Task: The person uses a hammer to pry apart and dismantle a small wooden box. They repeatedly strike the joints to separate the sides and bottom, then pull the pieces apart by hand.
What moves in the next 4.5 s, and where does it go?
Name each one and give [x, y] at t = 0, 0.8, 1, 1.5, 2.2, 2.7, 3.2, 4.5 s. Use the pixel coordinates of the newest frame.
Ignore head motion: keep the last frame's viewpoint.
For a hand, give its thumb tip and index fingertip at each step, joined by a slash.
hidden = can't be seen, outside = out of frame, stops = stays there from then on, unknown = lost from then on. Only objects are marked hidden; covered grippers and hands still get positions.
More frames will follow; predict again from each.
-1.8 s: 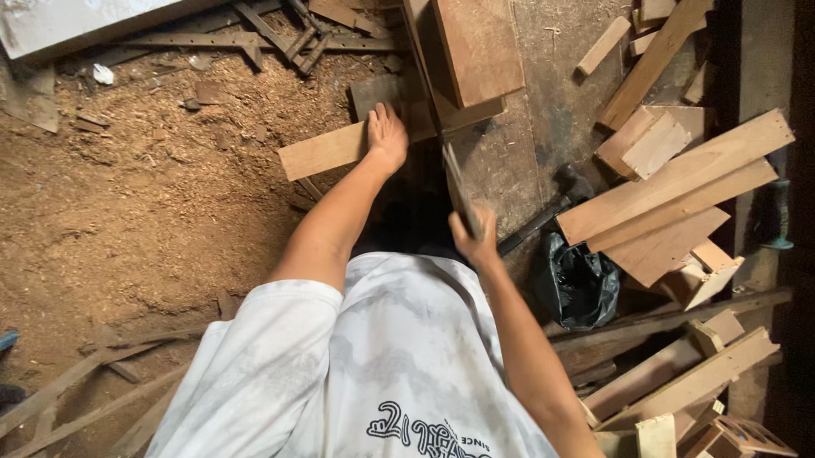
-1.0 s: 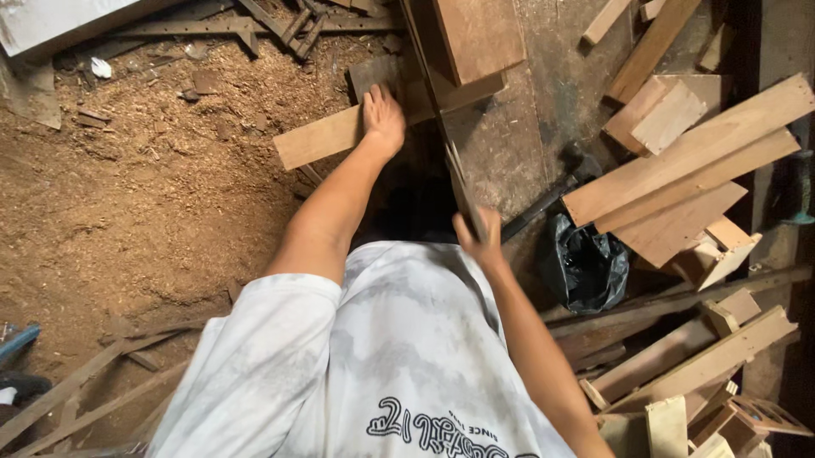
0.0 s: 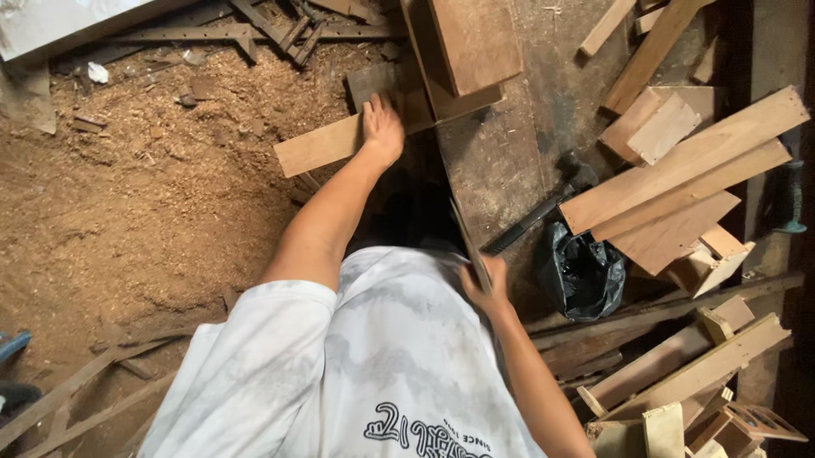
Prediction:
hand saw: [452, 191] [444, 135] [452, 182] [443, 137] [445, 143] [444, 125] [450, 145] [445, 125]
left hand: [396, 128]/[396, 92] [391, 129]/[387, 105] [394, 130]/[392, 96] [392, 131]/[387, 108] [394, 132]/[388, 107] [398, 126]/[393, 102] stops
right hand: [461, 265]/[471, 271] [452, 214]/[462, 222] [461, 260]/[467, 267] [450, 216]/[460, 227] [452, 223]/[462, 231] [450, 211]/[463, 223] [460, 221]/[468, 230] [449, 193]/[461, 208]

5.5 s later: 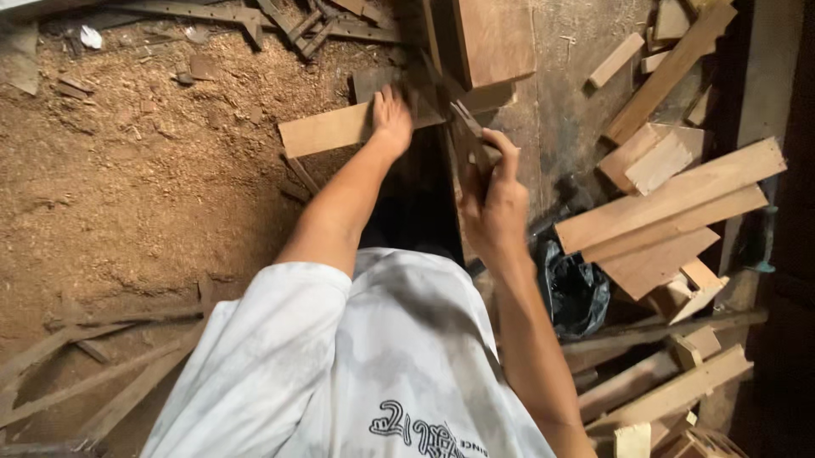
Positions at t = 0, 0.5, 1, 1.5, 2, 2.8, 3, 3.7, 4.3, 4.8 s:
hand saw: [458, 112] [446, 96] [452, 101] [454, 102] [457, 165] [461, 205] [456, 174] [454, 154] [457, 143] [438, 110]
right hand: [472, 171]/[493, 132] [457, 141]/[479, 99] [467, 134]/[492, 96] [478, 156]/[494, 118] [462, 240]/[481, 229] [475, 286]/[473, 282] [468, 243]/[471, 256] [465, 226]/[469, 232] [482, 210]/[505, 182] [449, 153]/[467, 123]

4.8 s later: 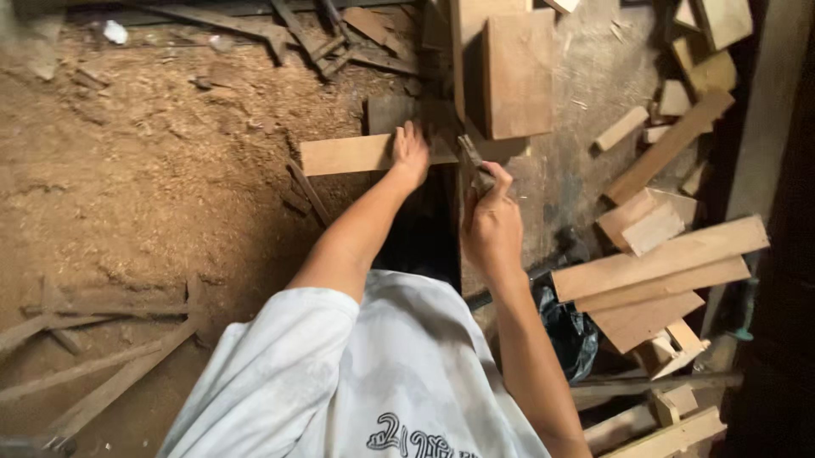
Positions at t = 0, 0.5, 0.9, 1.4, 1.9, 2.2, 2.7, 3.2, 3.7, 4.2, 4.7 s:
hand saw: [466, 144] [473, 139] [473, 142] [468, 126] [467, 149] [478, 162] [499, 220] [491, 197] [483, 174] [496, 220] [477, 151]
narrow wooden plank: [379, 153] [382, 152] [379, 148] [378, 144] [380, 150] [379, 145] [381, 139] [379, 145] [376, 141] [370, 133] [373, 142]
left hand: [422, 153]/[423, 131] [423, 159]/[426, 134] [420, 148]/[420, 126] [420, 149]/[421, 125] [420, 149]/[421, 130] [420, 147]/[422, 123] [419, 144]/[417, 125] [418, 146]/[412, 127] [420, 146]/[417, 128] [414, 140]/[413, 114] [413, 145]/[411, 121]
right hand: [471, 185]/[492, 160] [484, 191]/[506, 167] [481, 197]/[501, 171] [477, 175]/[494, 151] [462, 209]/[466, 208] [484, 235]/[482, 248] [505, 296]/[506, 313] [492, 267]/[494, 270] [474, 236]/[480, 245] [500, 295]/[500, 299] [464, 207]/[473, 215]

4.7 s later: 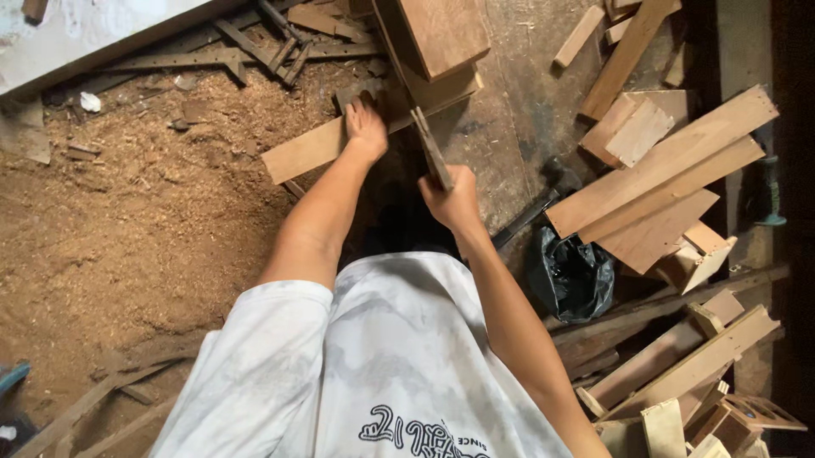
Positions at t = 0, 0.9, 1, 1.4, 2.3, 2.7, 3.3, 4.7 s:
hand saw: [419, 120] [439, 166] [448, 191] [424, 117] [446, 190] [425, 127] [429, 142] [431, 140]
right hand: [423, 180]/[435, 187] [452, 247]/[460, 248] [466, 273]/[473, 280] [430, 181]/[444, 189] [463, 271]/[470, 278] [435, 197]/[450, 207] [434, 209]/[446, 219] [434, 209]/[445, 214]

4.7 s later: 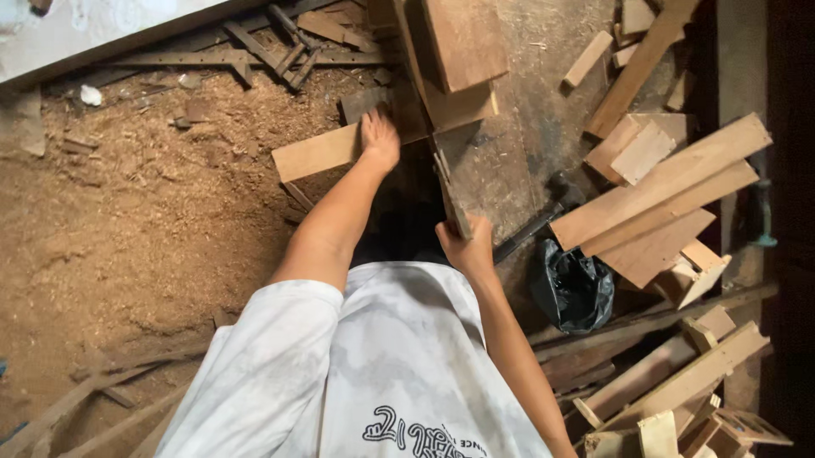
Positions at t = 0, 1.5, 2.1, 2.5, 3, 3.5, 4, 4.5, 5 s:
hand saw: [439, 158] [449, 178] [446, 171] [443, 159] [447, 175] [438, 191] [524, 152] [618, 147] [636, 157]
narrow wooden plank: [350, 144] [354, 145] [353, 145] [349, 144] [363, 165] [349, 170] [467, 59] [662, 117] [657, 120]
left hand: [392, 140]/[387, 124] [389, 140]/[382, 114] [388, 140]/[380, 118] [385, 144]/[379, 121] [398, 157]/[392, 132] [381, 165]/[373, 121] [413, 97]/[419, 35] [566, 73]/[597, 51] [566, 59]/[559, 59]
right hand: [440, 224]/[450, 230] [456, 256]/[463, 257] [451, 248]/[463, 249] [445, 228]/[459, 234] [449, 240]/[459, 247] [441, 244]/[452, 247] [511, 241]/[512, 246] [527, 209]/[537, 208] [495, 207]/[528, 193]

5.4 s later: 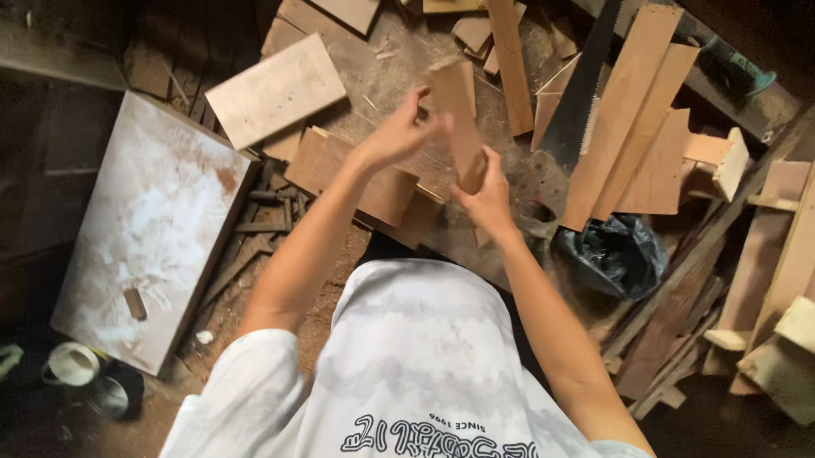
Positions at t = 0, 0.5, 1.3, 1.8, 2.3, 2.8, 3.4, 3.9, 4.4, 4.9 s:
narrow wooden plank: [460, 127] [463, 184] [469, 176] [457, 193] [494, 287] stops
flat brown wooden block: [341, 170] [367, 182] [385, 132] stops
small open wooden box: [410, 210] [410, 210] [353, 193] [379, 182] [441, 164] [457, 183] [470, 189] [464, 186] [442, 181] [442, 173]
left hand: [449, 133]/[432, 91] [374, 214]/[390, 143] [375, 232]/[403, 169] [393, 209]/[388, 130] [419, 217]/[400, 124] [445, 204]/[430, 128] [447, 205]/[448, 145] [459, 201]/[440, 154] [437, 166]/[446, 156] [412, 150]/[422, 134]
right hand: [451, 185]/[485, 143] [455, 197]/[484, 170] [452, 184]/[479, 164] [461, 181]/[468, 171] [496, 175]/[459, 160] [479, 177]/[486, 149] [533, 184]/[503, 169] [532, 184]/[488, 159] [464, 184]/[453, 166] [463, 184]/[478, 170]

